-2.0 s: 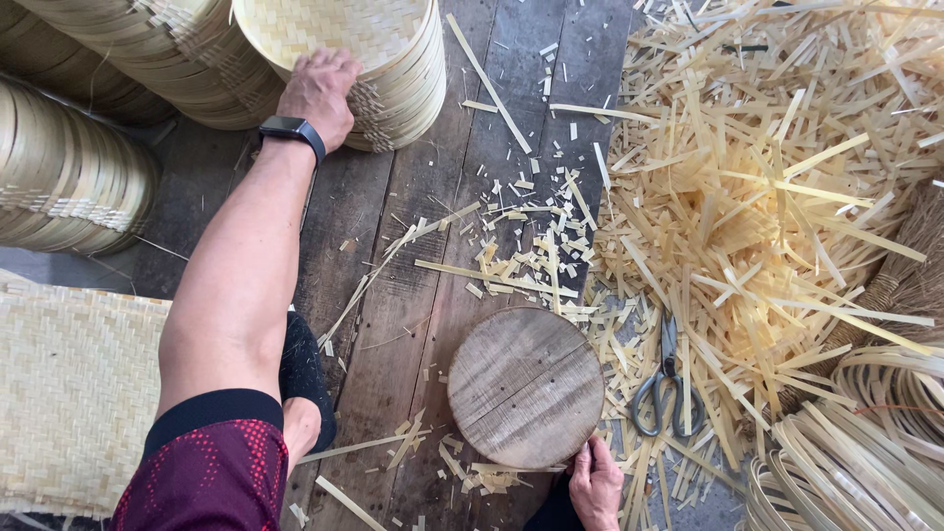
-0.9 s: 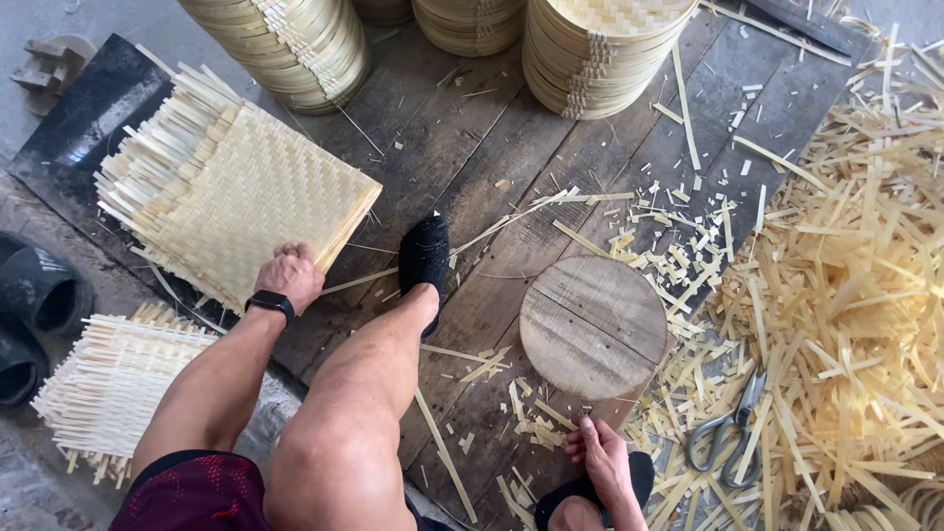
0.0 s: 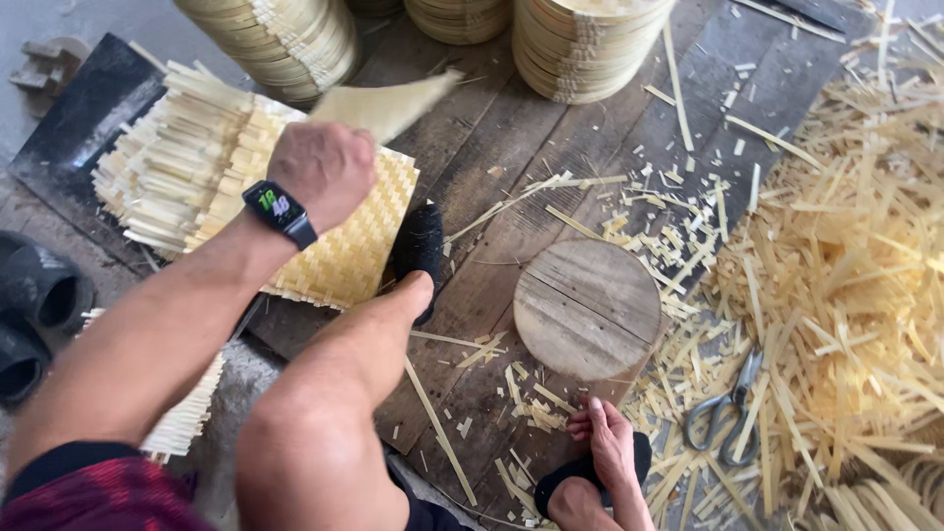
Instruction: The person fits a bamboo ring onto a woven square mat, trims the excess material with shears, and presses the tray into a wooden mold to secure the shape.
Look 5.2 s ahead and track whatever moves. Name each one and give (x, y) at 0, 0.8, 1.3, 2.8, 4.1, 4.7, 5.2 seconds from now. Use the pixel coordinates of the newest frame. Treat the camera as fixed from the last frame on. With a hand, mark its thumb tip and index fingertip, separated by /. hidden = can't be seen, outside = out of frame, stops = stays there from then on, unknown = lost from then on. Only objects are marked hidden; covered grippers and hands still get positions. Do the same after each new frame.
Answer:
square woven bamboo mat: (376, 112) (587, 320) (584, 311) (584, 286) (633, 332) stops
thin bamboo ring: hidden hidden hidden outside (719, 342) (814, 485) outside
left hand: (355, 140)/(348, 173) (526, 285)/(513, 264) (527, 278)/(513, 249) (546, 352)/(578, 321) (582, 232)/(580, 265) (616, 301)/(621, 320) (595, 269)/(590, 249)
right hand: (596, 400)/(578, 400) (647, 364)/(647, 361) (638, 356)/(643, 359) outside (859, 388)/(783, 365) (892, 425)/(815, 447) outside

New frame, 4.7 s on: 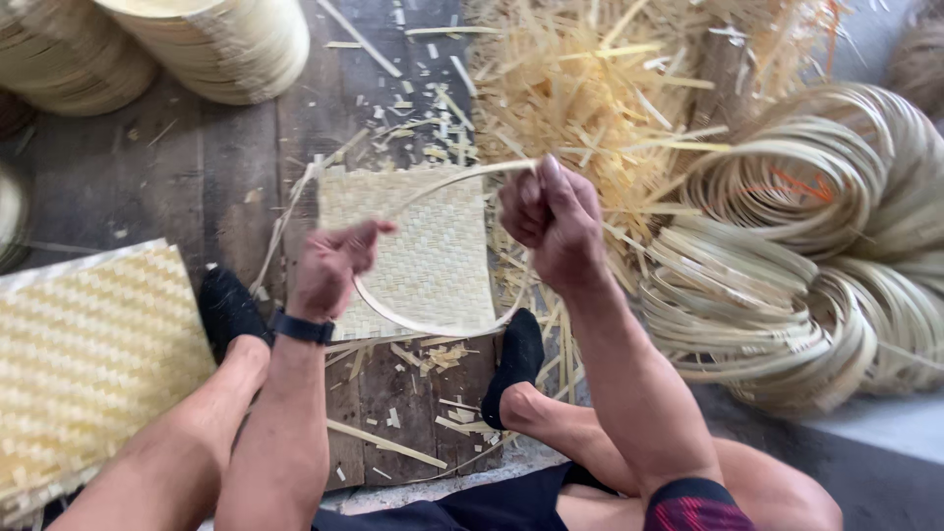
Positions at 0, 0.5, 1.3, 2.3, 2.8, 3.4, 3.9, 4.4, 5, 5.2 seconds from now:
thin bamboo ring: (443, 248) (725, 98) hidden hidden hidden hidden outside stops
thin bamboo ring: hidden hidden hidden (901, 323) outside (577, 188) (482, 204) (460, 214) (490, 285) (496, 262)
bunch of bamboo rings: (730, 295) (730, 295) (735, 299) (839, 329) (830, 316) stops
left hand: (365, 230)/(388, 240) (343, 218)/(332, 205) (352, 239)/(350, 231) (350, 233)/(348, 224) (343, 236)/(342, 228) (409, 116)/(456, 140) (327, 154)/(372, 153) (345, 181)/(375, 190) (421, 187)/(423, 216) (411, 187)/(412, 224)
right hand: (545, 167)/(530, 219) (750, 91)/(710, 107) (785, 276)/(791, 271) (878, 339)/(879, 348) (874, 340)/(884, 344) (657, 318)/(644, 298) (591, 295)/(586, 282) (568, 162)/(592, 124) (447, 203)/(493, 199) (477, 179)/(522, 189)

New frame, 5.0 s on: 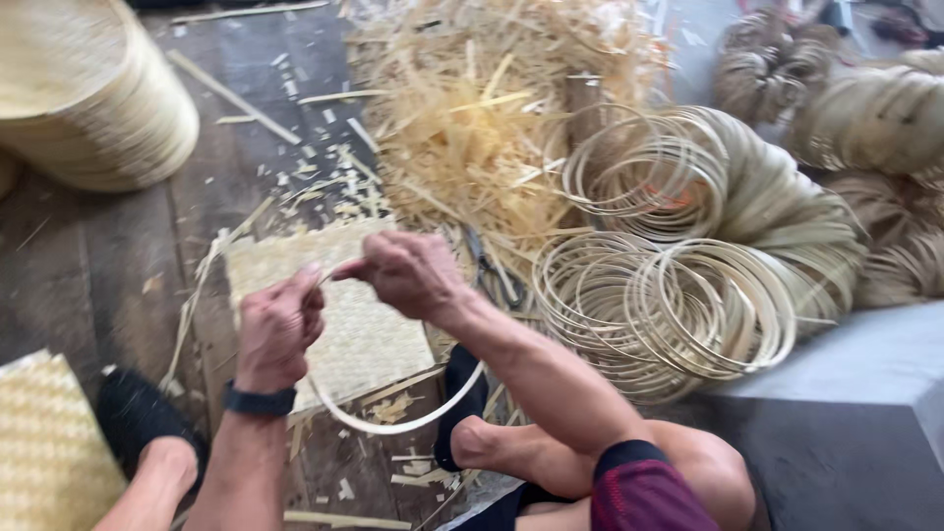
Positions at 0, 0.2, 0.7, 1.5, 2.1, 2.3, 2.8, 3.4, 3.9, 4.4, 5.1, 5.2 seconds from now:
thin bamboo ring: (395, 347) (397, 323) (390, 314) (334, 201) (331, 271) (335, 281) (343, 313) (315, 291) (302, 310) (303, 321) stops
left hand: (310, 266)/(317, 293) (299, 268)/(306, 304) (289, 272)/(308, 304) (256, 290)/(291, 278) (194, 286)/(236, 288) (212, 291)/(238, 308) (224, 300)/(246, 318) (188, 312)/(211, 332) (209, 331)/(202, 325) (227, 351)/(216, 349) (234, 344)/(224, 342) (234, 344)/(223, 343)
right hand: (336, 278)/(382, 265) (363, 251)/(409, 251) (397, 226)/(424, 253) (451, 217)/(428, 221) (431, 221)/(412, 237) (415, 218)/(409, 242) (405, 230)/(401, 261) (419, 238)/(413, 266) (380, 281)/(382, 270) (379, 295)/(381, 284) stops

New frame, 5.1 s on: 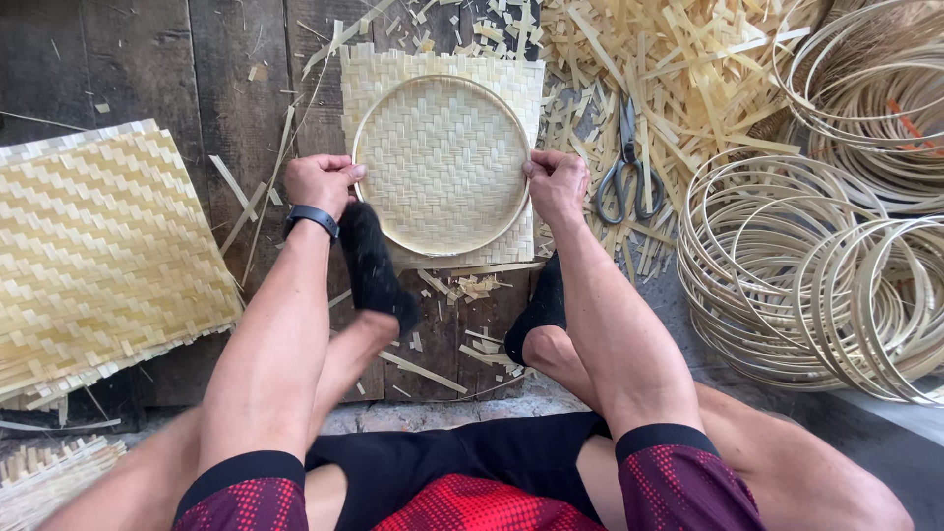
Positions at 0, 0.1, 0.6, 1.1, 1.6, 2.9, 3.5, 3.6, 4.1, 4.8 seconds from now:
square woven bamboo mat: (441, 159) (441, 159) (441, 159) (445, 175) (447, 171) (435, 197) (449, 124) (470, 105) (410, 199) (447, 205)
round wooden mold: hidden hidden (444, 257) hidden hidden (437, 206) (454, 128) (481, 94) (412, 200) (451, 203)
thin bamboo ring: (441, 167) (442, 168) (437, 168) (444, 170) (444, 166) (436, 187) (454, 128) (477, 117) (417, 199) (451, 200)
metal shears: (627, 161) (627, 161) (627, 161) (627, 161) (627, 161) (627, 161) (627, 161) (627, 161) (604, 179) (601, 248)
left hand: (362, 169)/(352, 163) (361, 169)/(351, 164) (360, 173)/(348, 168) (441, 88)/(440, 89) (439, 82)/(440, 86) (404, 95)/(390, 140) (461, 96)/(406, 82) (478, 140)/(430, 120) (389, 271)/(386, 247) (481, 237)/(463, 148)
right hand: (528, 165)/(533, 154) (530, 165)/(533, 154) (519, 165)/(526, 152) (407, 260)/(409, 206) (405, 236)/(408, 196) (504, 107)/(497, 140) (747, 147)/(764, 161) (714, 192)/(715, 191) (593, 229)/(621, 206) (576, 273)/(592, 276)

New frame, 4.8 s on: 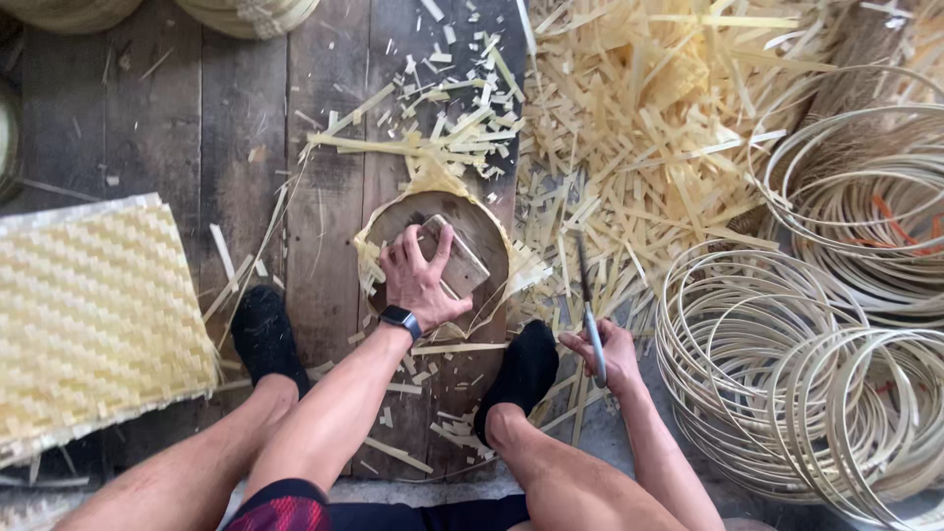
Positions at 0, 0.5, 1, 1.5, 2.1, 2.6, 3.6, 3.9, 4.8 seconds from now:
metal shears: (588, 313) (527, 247) (530, 241) (538, 242) (521, 239) (521, 239) (519, 244) (530, 249) (522, 238)
left hand: (466, 299)/(449, 217) (492, 261)/(432, 209) (487, 284)/(461, 216) (472, 303)/(475, 232) (450, 317)/(483, 258) (480, 265)/(424, 218) (479, 300)/(460, 234) (470, 312)/(470, 245) (473, 261)/(391, 228)
right hand: (562, 335)/(580, 338) (540, 274)/(565, 254) (542, 256)/(567, 250) (557, 256)/(575, 252) (533, 255)/(565, 228) (524, 257)/(564, 231) (528, 271)/(561, 251) (546, 263)/(567, 253) (544, 256)/(563, 240)

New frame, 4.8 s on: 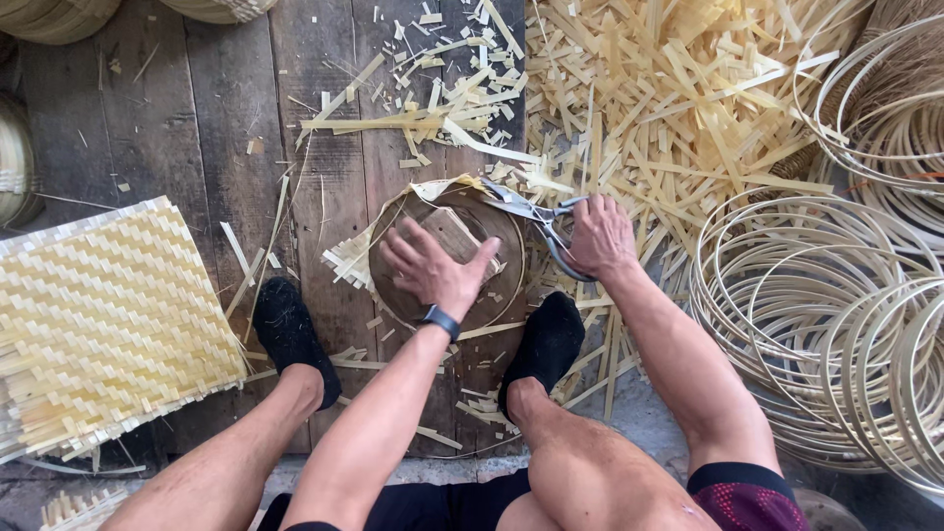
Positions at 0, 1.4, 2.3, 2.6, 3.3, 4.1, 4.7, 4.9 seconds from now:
metal shears: (540, 215) (532, 211) (537, 216) (545, 219) (531, 215) (634, 171) stops
left hand: (489, 244)/(402, 218) (476, 312)/(490, 229) (505, 273)/(467, 203) (497, 289)/(481, 213) (483, 318)/(503, 241) (462, 199)/(437, 167) (481, 186)/(469, 180) (394, 223)/(386, 229)
right hand: (566, 232)/(585, 212) (572, 219)/(578, 201) (563, 229)/(581, 206) (571, 237)/(591, 212) (558, 231)/(570, 226) (631, 202)/(636, 206) (531, 246)/(538, 251) (528, 264)/(532, 268)

